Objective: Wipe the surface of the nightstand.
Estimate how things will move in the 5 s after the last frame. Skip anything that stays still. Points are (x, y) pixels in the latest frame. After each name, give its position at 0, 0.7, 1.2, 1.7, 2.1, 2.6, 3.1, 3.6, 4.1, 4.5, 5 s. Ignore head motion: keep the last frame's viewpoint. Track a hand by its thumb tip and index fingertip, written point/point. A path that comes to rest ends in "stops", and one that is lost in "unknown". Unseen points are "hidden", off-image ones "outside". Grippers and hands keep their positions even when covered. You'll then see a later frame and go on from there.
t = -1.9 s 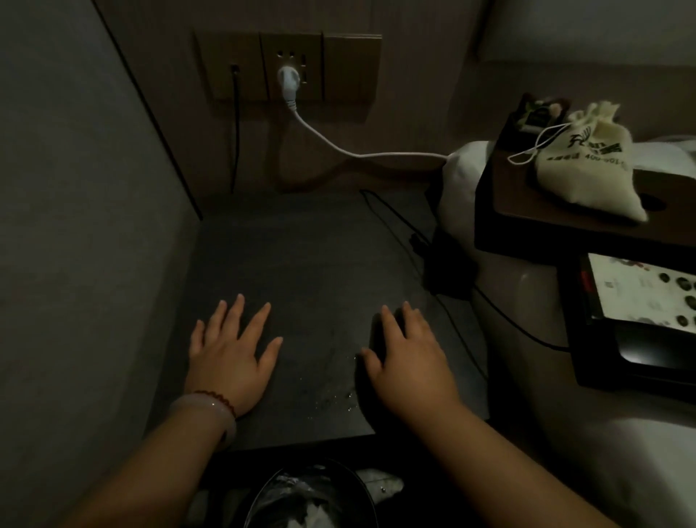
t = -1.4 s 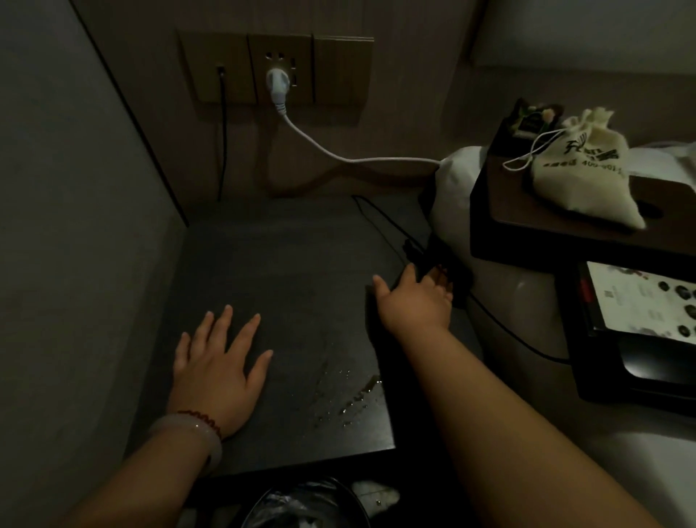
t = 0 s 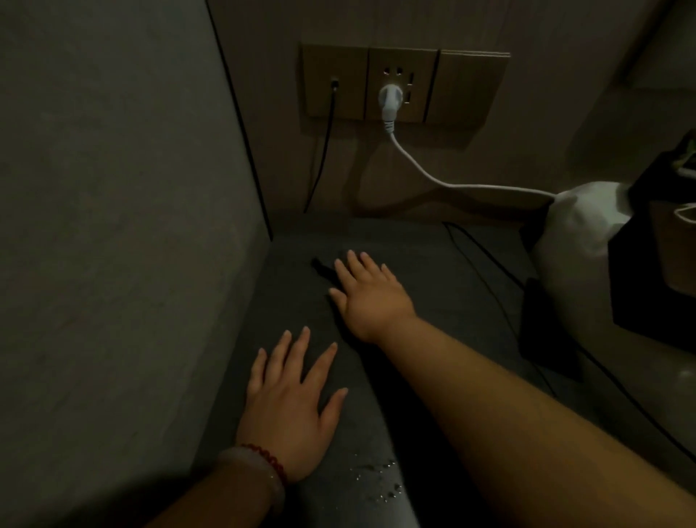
purple and dark gray cloth: (350, 281) (338, 236) (344, 285) (419, 329) (481, 226) (488, 244) (458, 234) (438, 304) (417, 346) (480, 381) (539, 404)
left hand: (338, 392)/(328, 356) (340, 396)/(331, 354) (341, 396)/(330, 363) (348, 388)/(338, 325) (348, 385)/(334, 352) (342, 383)/(329, 363) (349, 388)/(336, 341) (351, 385)/(338, 330) (349, 382)/(337, 335) (346, 382)/(334, 336) (317, 441)/(300, 377)
right hand: (332, 286)/(339, 255) (309, 244)/(327, 220) (316, 293)/(335, 259) (420, 344)/(407, 302) (488, 242)/(483, 201) (502, 255)/(499, 251) (461, 243)/(461, 215) (438, 320)/(439, 286) (424, 366)/(423, 318) (478, 428)/(483, 363) (529, 451)/(534, 383)

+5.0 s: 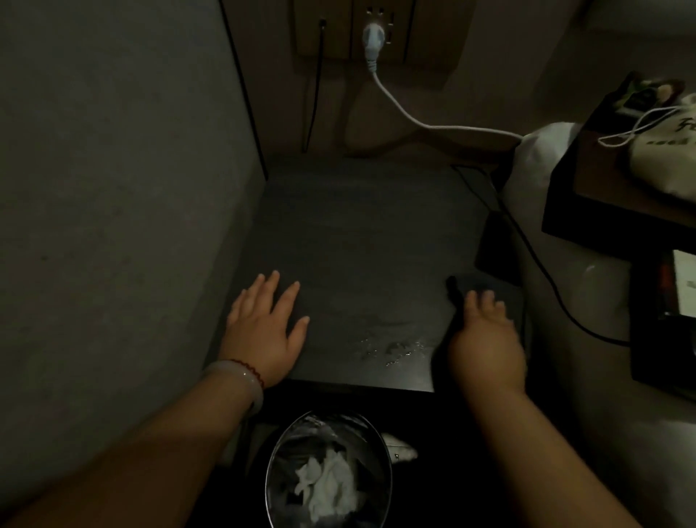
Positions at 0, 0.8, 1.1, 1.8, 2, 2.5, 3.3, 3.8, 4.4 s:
purple and dark gray cloth: (478, 296) (403, 276) (306, 236) (312, 231) (418, 249) (470, 291) (320, 311) (325, 289) (495, 338)
left hand: (307, 315)/(294, 279) (301, 313)/(293, 273) (292, 319)/(291, 298) (290, 321)/(291, 299) (292, 320)/(292, 299) (281, 332)/(274, 298) (255, 420)/(264, 397) (226, 409)/(230, 390) (272, 413)/(269, 390)
right hand: (468, 328)/(477, 283) (427, 319)/(401, 277) (316, 253)/(291, 215) (338, 248)/(306, 220) (425, 275)/(412, 233) (479, 333)/(466, 283) (334, 334)/(311, 289) (334, 314)/(308, 273) (496, 382)/(487, 322)

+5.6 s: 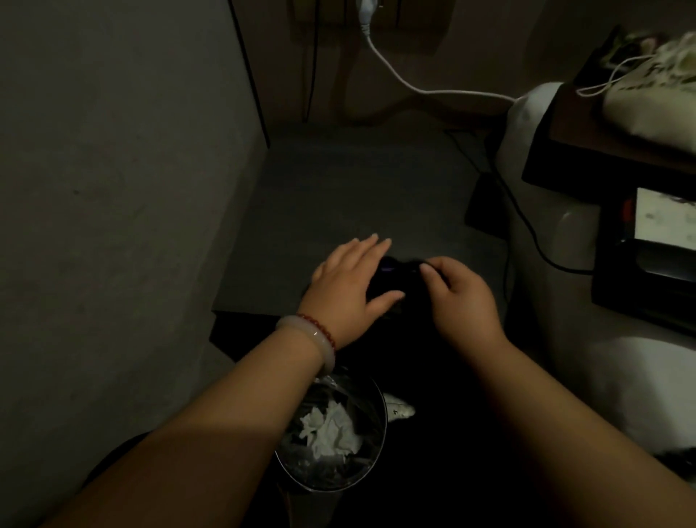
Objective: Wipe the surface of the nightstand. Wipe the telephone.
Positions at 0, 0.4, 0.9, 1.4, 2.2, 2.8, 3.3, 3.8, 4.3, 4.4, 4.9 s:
purple and dark gray cloth: (397, 285) (392, 250) (394, 198) (408, 105) (367, 271) (428, 284) (540, 269) stops
black corded telephone: (652, 256) (652, 256) (652, 256) (652, 256) (652, 256) (652, 256) (652, 256) (693, 267) (684, 255) (676, 245) (539, 163)
left hand: (397, 289)/(389, 242) (357, 222)/(367, 231) (415, 224)/(360, 179) (317, 108)/(327, 61) (341, 249)/(347, 210) (420, 281)/(404, 240) (470, 230)/(461, 200) (677, 253)/(585, 234) outside/(646, 216) outside/(626, 203) (609, 188)/(545, 84)
right hand: (421, 265)/(409, 272) (423, 225)/(414, 234) (404, 201)/(392, 200) (507, 86)/(487, 79) (399, 247)/(407, 219) (427, 299)/(435, 287) (598, 209)/(579, 194) outside outside outside (623, 153)/(644, 138)

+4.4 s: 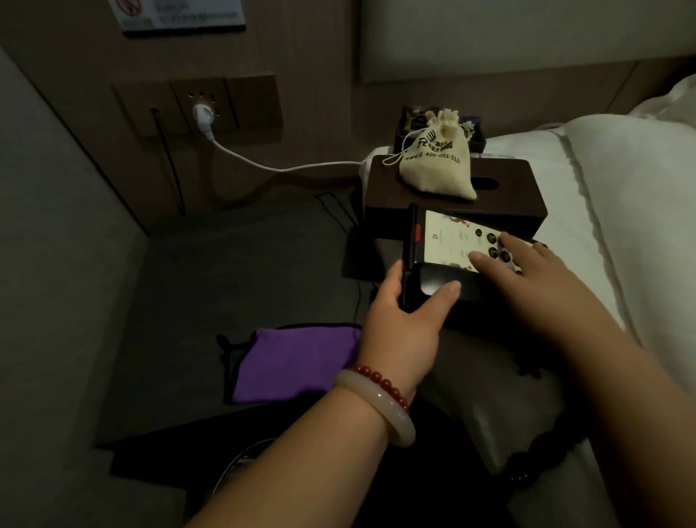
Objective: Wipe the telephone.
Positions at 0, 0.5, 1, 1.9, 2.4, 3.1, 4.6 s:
purple and dark gray cloth: (296, 364) (296, 364) (296, 364) (296, 364) (278, 360) (153, 212) (131, 307)
black corded telephone: (476, 267) (341, 238) (205, 244) (152, 250) (99, 248) (188, 354) (191, 349)
left hand: (462, 287)/(418, 253) (343, 278)/(289, 205) (194, 318)/(148, 225) (127, 283)/(63, 231) (103, 285)/(15, 228) (233, 422)/(221, 329) (228, 405)/(204, 314)
right hand: (471, 250)/(498, 227) (373, 234)/(406, 207) (191, 246)/(269, 163) (162, 243)/(205, 195) (248, 370)/(255, 330) (194, 184)/(148, 185) (170, 297)/(155, 288)

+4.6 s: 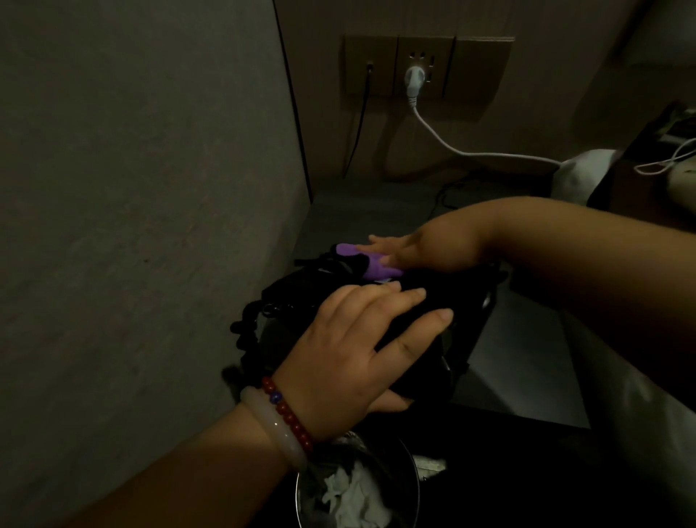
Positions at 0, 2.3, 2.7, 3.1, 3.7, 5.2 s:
purple and dark gray cloth: (364, 265) (502, 351) (447, 345) (427, 345) (422, 325) (448, 300)
black corded telephone: (386, 321) (386, 292) (391, 265) (385, 284) (375, 289) (366, 294)
left hand: (411, 394)/(433, 295) (412, 349)/(363, 225) (382, 298)/(327, 196) (350, 248)/(309, 180) (335, 226)/(320, 206) (341, 313)/(319, 275)
right hand: (377, 262)/(354, 247) (500, 278)/(479, 253) (441, 286)/(464, 331) (422, 264)/(414, 298) (401, 264)/(410, 292) (463, 240)/(444, 252)

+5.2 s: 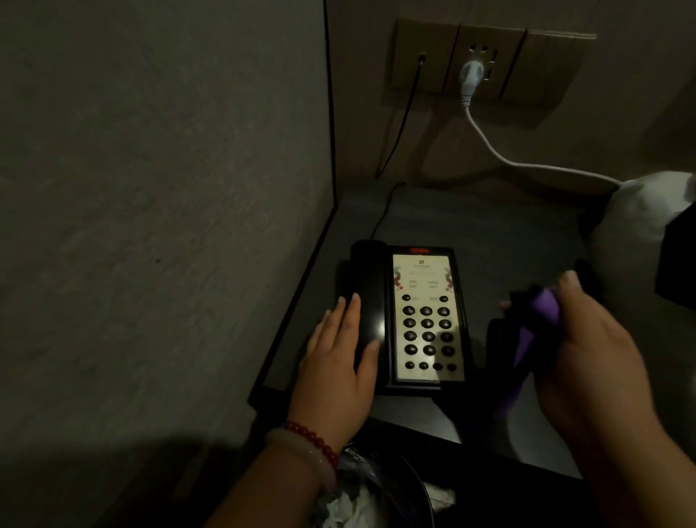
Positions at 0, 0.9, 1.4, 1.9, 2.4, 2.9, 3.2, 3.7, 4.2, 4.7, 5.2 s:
purple and dark gray cloth: (524, 343) (358, 273) (356, 256) (363, 368) (368, 381) (480, 361) (413, 272) (440, 244) (410, 290) (408, 330) (440, 329)
left hand: (377, 338)/(356, 291) (369, 348)/(355, 295) (368, 347)/(353, 296) (319, 322)/(324, 291) (327, 314)/(332, 287) (364, 330)/(369, 292) (372, 337)/(378, 304) stops
right hand: (547, 271)/(513, 281) (376, 287)/(351, 256) (376, 268)/(351, 246) (395, 413)/(362, 365) (396, 426)/(371, 376) (507, 346)/(469, 320) (418, 283)/(411, 263) (444, 259)/(439, 237) (415, 320)/(404, 287) (416, 365)/(412, 336) (452, 367)/(446, 332)

